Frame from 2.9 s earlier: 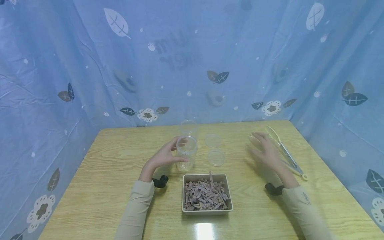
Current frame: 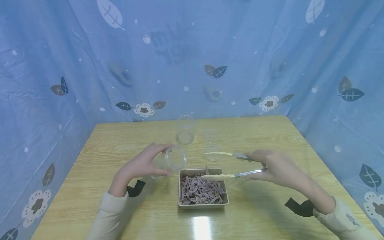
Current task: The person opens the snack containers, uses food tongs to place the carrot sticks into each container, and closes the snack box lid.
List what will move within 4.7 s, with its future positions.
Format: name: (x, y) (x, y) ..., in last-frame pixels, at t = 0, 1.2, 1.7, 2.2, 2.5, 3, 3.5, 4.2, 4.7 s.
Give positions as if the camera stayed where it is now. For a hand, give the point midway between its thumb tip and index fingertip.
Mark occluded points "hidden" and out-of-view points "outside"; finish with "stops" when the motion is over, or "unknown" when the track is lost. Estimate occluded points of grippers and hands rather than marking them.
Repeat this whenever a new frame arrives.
clear plastic jar: (168, 162) (168, 173) (168, 174) (168, 171) (168, 169) (169, 168) (177, 169) (178, 169) (175, 167)
yellow-tipped metal tongs: (241, 166) (227, 174) (227, 171) (228, 171) (230, 170) (236, 165) (229, 164) (225, 162) (241, 164)
bunch of purple snack sticks: hidden hidden hidden hidden (196, 174) (200, 167) (193, 168) (174, 173) (171, 171)
left hand: (173, 160) (175, 176) (174, 176) (174, 172) (174, 169) (175, 168) (184, 169) (186, 169) (181, 165)
right hand: (247, 168) (230, 177) (231, 172) (232, 173) (234, 172) (242, 166) (237, 165) (230, 163) (246, 164)

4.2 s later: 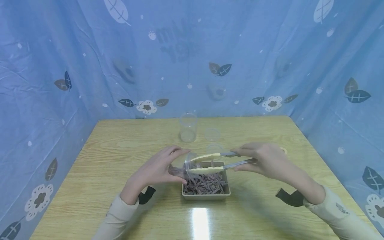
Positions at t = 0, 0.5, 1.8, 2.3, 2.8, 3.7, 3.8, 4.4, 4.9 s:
clear plastic jar: (181, 167) (178, 165) (181, 168) (182, 168) (182, 168) (186, 171) (186, 171) (189, 173) (183, 165)
yellow-tipped metal tongs: (230, 161) (247, 163) (240, 172) (241, 172) (242, 171) (243, 163) (241, 163) (224, 162) (242, 157)
bunch of purple snack sticks: hidden hidden hidden hidden (208, 178) (199, 169) (196, 170) (184, 174) hidden
left hand: (189, 167) (184, 163) (187, 168) (187, 168) (187, 168) (192, 171) (193, 172) (198, 172) (188, 164)
right hand: (234, 162) (250, 164) (243, 176) (244, 176) (245, 173) (248, 165) (245, 165) (229, 163) (246, 160)

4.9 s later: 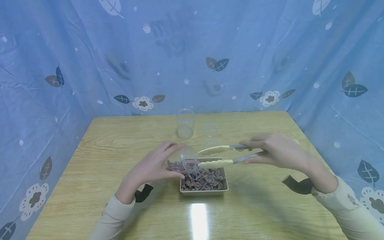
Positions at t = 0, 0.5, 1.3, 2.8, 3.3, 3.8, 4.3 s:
yellow-tipped metal tongs: (239, 154) (239, 153) (243, 162) (234, 172) (235, 172) stops
right hand: (243, 156) (244, 155) (247, 164) (241, 176) (240, 175) (241, 175) (244, 174)

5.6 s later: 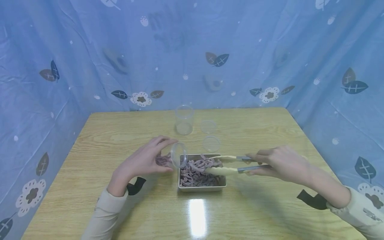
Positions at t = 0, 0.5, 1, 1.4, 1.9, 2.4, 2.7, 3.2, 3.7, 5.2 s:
clear plastic jar: (170, 156) (174, 160) (180, 165) (179, 163) (179, 162) (179, 161) (184, 163) (180, 159) (178, 157) (170, 141)
yellow-tipped metal tongs: (245, 164) (246, 162) (238, 162) (233, 159) (231, 159) (226, 157) (214, 156) (215, 153) (224, 151) (238, 161)
bunch of purple snack sticks: (206, 164) (205, 161) (199, 161) (196, 160) (194, 160) (190, 160) (181, 162) hidden hidden hidden
left hand: (175, 156) (178, 160) (188, 164) (187, 162) (186, 161) (186, 161) (192, 163) (188, 159) (185, 158) (174, 139)
right hand: (249, 167) (251, 165) (243, 164) (238, 162) (237, 160) (230, 159) (219, 159) (219, 156) (229, 154) (241, 164)

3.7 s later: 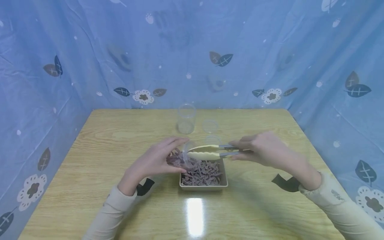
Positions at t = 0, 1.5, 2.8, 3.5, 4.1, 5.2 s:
clear plastic jar: (181, 156) (173, 140) (179, 148) (179, 148) (180, 150) (184, 159)
yellow-tipped metal tongs: (227, 151) (241, 161) (230, 162) (232, 159) (237, 158) (244, 153)
bunch of purple snack sticks: hidden hidden hidden (205, 165) (206, 162) (203, 156)
left hand: (187, 157) (177, 138) (183, 148) (184, 149) (185, 151) (187, 159)
right hand: (232, 154) (244, 164) (237, 166) (235, 162) (239, 162) (246, 155)

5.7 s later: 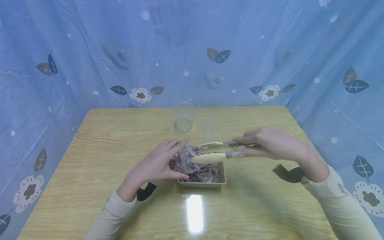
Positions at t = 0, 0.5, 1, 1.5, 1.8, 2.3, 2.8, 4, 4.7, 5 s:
clear plastic jar: (182, 160) (184, 161) (183, 157) (179, 148) (172, 139) (172, 136) (169, 136) (179, 135) (187, 136) (185, 136)
yellow-tipped metal tongs: (233, 149) (226, 152) (222, 150) (238, 144) (243, 147) (242, 153) (242, 151) (246, 119) (250, 117) (249, 118)
bunch of purple snack sticks: (192, 154) (189, 156) (183, 158) hidden hidden hidden hidden hidden hidden hidden
left hand: (189, 158) (191, 159) (189, 156) (182, 146) (174, 134) (171, 131) (169, 130) (181, 126) (184, 131) (180, 131)
right hand: (236, 152) (230, 154) (226, 152) (243, 146) (248, 147) (246, 155) (246, 152) (248, 120) (253, 119) (252, 120)

